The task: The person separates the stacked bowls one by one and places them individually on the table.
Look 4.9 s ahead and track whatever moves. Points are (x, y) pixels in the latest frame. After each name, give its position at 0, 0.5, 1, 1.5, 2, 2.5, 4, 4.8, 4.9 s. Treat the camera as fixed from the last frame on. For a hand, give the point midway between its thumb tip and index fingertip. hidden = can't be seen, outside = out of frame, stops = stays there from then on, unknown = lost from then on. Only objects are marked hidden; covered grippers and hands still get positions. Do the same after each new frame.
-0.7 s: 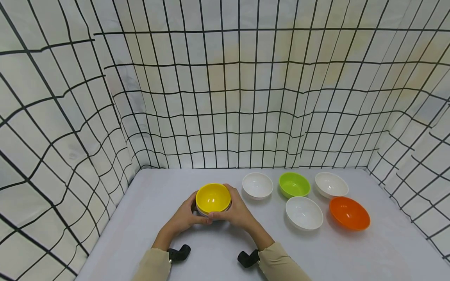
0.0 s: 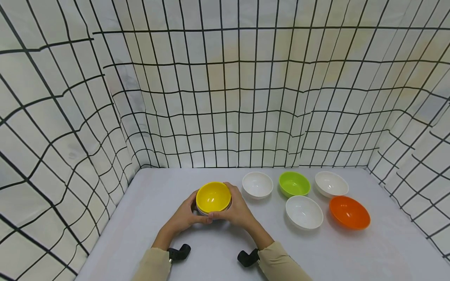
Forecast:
yellow bowl: (213, 197) (213, 197) (215, 194) (218, 190) (224, 185) (232, 182) (249, 207) (250, 213) (251, 214)
right hand: (206, 197) (205, 197) (208, 194) (212, 189) (217, 184) (226, 181) (242, 205) (242, 212) (243, 212)

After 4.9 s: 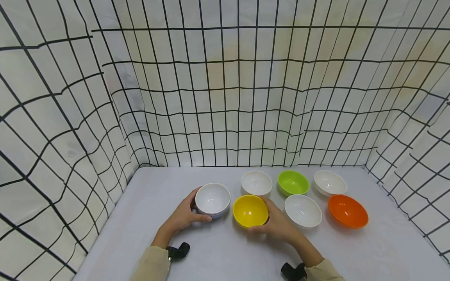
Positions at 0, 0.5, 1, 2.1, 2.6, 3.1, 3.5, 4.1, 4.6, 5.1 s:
right hand: (243, 211) (245, 211) (247, 211) (250, 211) (251, 207) (248, 202) (238, 203) (219, 194) (208, 197) (206, 198)

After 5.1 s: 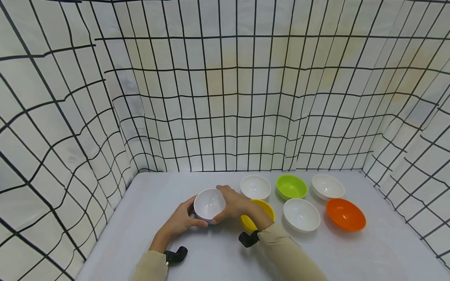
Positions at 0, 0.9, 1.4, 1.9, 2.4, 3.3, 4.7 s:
white bowl: (210, 205) (210, 202) (215, 195) (219, 203) (222, 209) (216, 221) (212, 221)
blue bowl: (210, 221) (210, 221) (209, 210) (208, 203) (211, 199) (213, 191) (216, 189)
left hand: (198, 207) (198, 208) (198, 206) (198, 203) (196, 200) (198, 191) (197, 191)
right hand: (205, 202) (202, 202) (208, 195) (209, 204) (216, 208) (211, 220) (207, 220)

